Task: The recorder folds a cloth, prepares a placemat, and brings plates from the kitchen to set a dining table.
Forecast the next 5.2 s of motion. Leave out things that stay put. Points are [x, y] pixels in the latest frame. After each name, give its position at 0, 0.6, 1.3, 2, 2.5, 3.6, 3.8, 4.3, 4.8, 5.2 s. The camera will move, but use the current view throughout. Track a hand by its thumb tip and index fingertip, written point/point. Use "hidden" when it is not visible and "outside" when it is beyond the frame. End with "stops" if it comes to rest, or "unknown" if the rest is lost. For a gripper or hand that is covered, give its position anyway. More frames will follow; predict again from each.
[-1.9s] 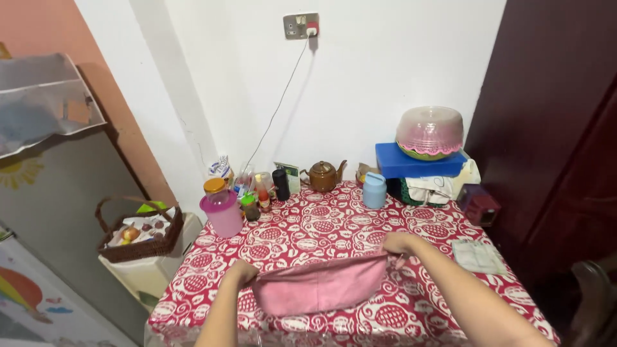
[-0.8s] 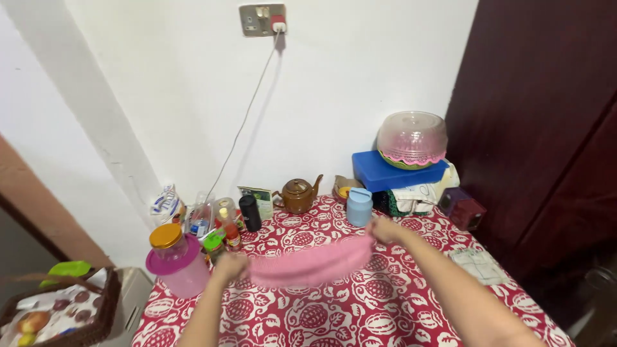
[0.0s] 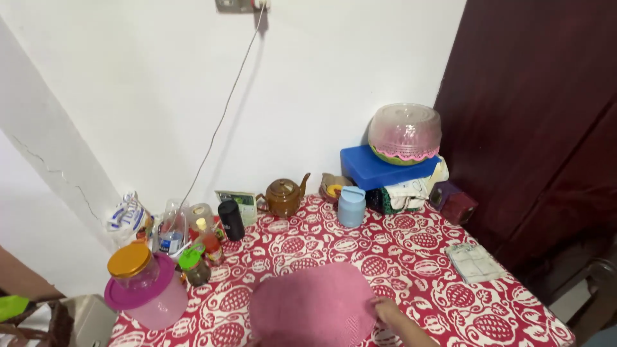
pink cloth placemat: [312, 308] [314, 322] [314, 322] [313, 324] [309, 325] [301, 323] stops
left hand: [265, 315]/[263, 312] outside outside outside outside outside outside outside unknown
right hand: [376, 307]/[368, 301] [382, 331]/[373, 321] [379, 334]/[373, 328] [383, 342]/[376, 334] [376, 343]/[371, 335] [349, 285]/[344, 286] [350, 287]/[343, 287] [352, 288]/[343, 288] outside outside

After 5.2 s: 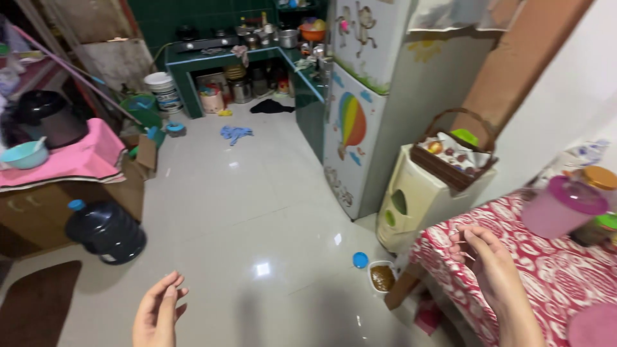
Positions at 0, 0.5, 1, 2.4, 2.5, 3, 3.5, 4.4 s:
left hand: [171, 292]/[174, 277] [170, 199]/[174, 191] [168, 124]/[172, 119] [229, 25]/[234, 24] [235, 18]/[239, 17] [255, 5]/[259, 3] outside [296, 8]/[301, 6]
right hand: [470, 234]/[461, 232] [375, 157]/[367, 157] [322, 102]/[318, 105] [307, 33]/[307, 33] [309, 28]/[309, 29] [314, 17]/[314, 18] [310, 14]/[312, 15] [327, 18]/[329, 19]

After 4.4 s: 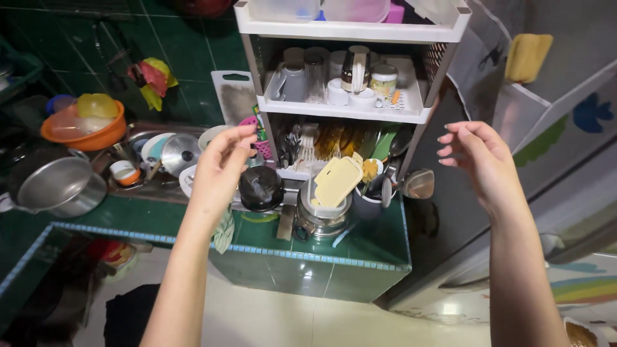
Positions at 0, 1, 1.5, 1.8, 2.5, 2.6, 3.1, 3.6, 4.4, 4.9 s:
amber glass plate: [329, 141] [329, 141] [329, 141] [325, 128] [318, 140] [313, 140] [303, 141] [346, 139] outside outside
left hand: [246, 145]/[252, 129] [247, 107]/[253, 101] [286, 121]/[286, 111] [301, 128]/[294, 107] [289, 147]/[285, 115] [277, 146]/[275, 117] [234, 118]/[244, 111] [203, 71]/[261, 91] outside unknown
right hand: [465, 131]/[452, 129] [330, 96]/[327, 97] [317, 103]/[321, 109] [318, 100]/[320, 104] [321, 115]/[316, 114] [318, 121]/[312, 120] [313, 100]/[327, 114] [359, 117]/[354, 109] unknown

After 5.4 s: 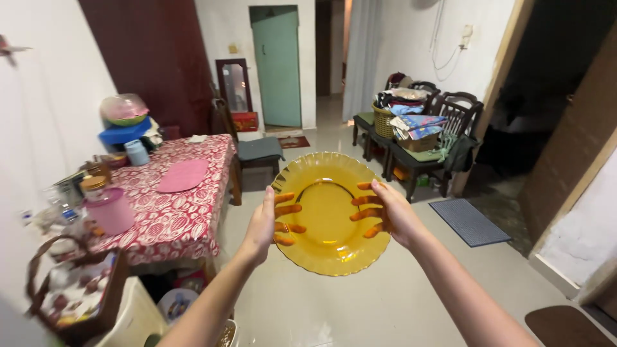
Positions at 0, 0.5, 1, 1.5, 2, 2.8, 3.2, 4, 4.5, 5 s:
amber glass plate: [330, 214] [330, 182] [323, 144] [305, 134] [270, 126] [191, 139] [178, 162] [177, 190] [176, 191] [189, 178]
left hand: [268, 189]/[292, 197] [291, 160]/[306, 171] [291, 130]/[303, 140] [278, 122]/[288, 131] [243, 117]/[254, 124] [162, 145]/[168, 154] [158, 171]/[165, 176] [168, 204]/[160, 206] [169, 203]/[159, 206] [164, 190]/[155, 197]
right hand: [375, 183]/[360, 188] [362, 162]/[353, 167] [344, 127]/[338, 133] [322, 119]/[318, 124] [284, 110]/[281, 115] [197, 123]/[194, 130] [181, 147]/[180, 152] [179, 177]/[178, 179] [180, 179]/[179, 181] [176, 160]/[174, 165]

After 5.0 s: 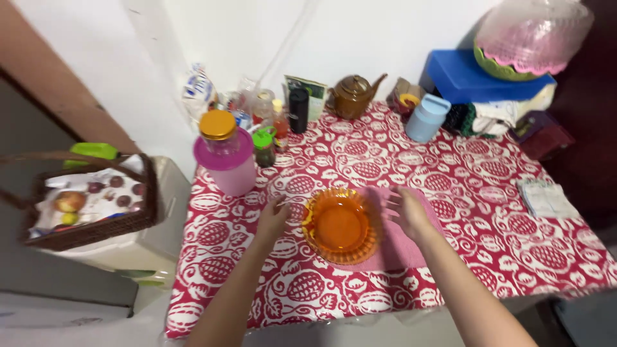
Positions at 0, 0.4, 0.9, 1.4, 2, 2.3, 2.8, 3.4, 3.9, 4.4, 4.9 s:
left hand: [290, 206]/[284, 196] [244, 229]/[251, 218] [176, 254]/[197, 235] outside unknown
right hand: [399, 188]/[390, 187] [420, 193]/[393, 194] [437, 220]/[411, 216] outside/[380, 332] outside outside outside outside outside outside outside

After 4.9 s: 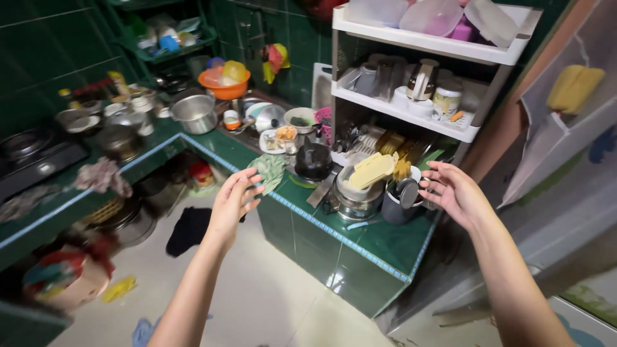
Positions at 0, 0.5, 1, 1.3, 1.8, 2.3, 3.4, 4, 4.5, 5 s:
amber glass plate: hidden [356, 143] [356, 143] [356, 143] [347, 155] [320, 146] [192, 177] outside hidden hidden
left hand: [243, 178]/[254, 171] [259, 123]/[271, 123] [301, 157]/[305, 156] [332, 170]/[336, 157] [345, 182]/[349, 154] [311, 165]/[322, 145] [242, 132]/[285, 150] outside unknown
right hand: [441, 170]/[430, 165] [408, 153]/[402, 152] [375, 154]/[374, 153] [388, 161]/[390, 166] [378, 151]/[375, 152] [366, 159]/[360, 157] [335, 233]/[336, 211] unknown

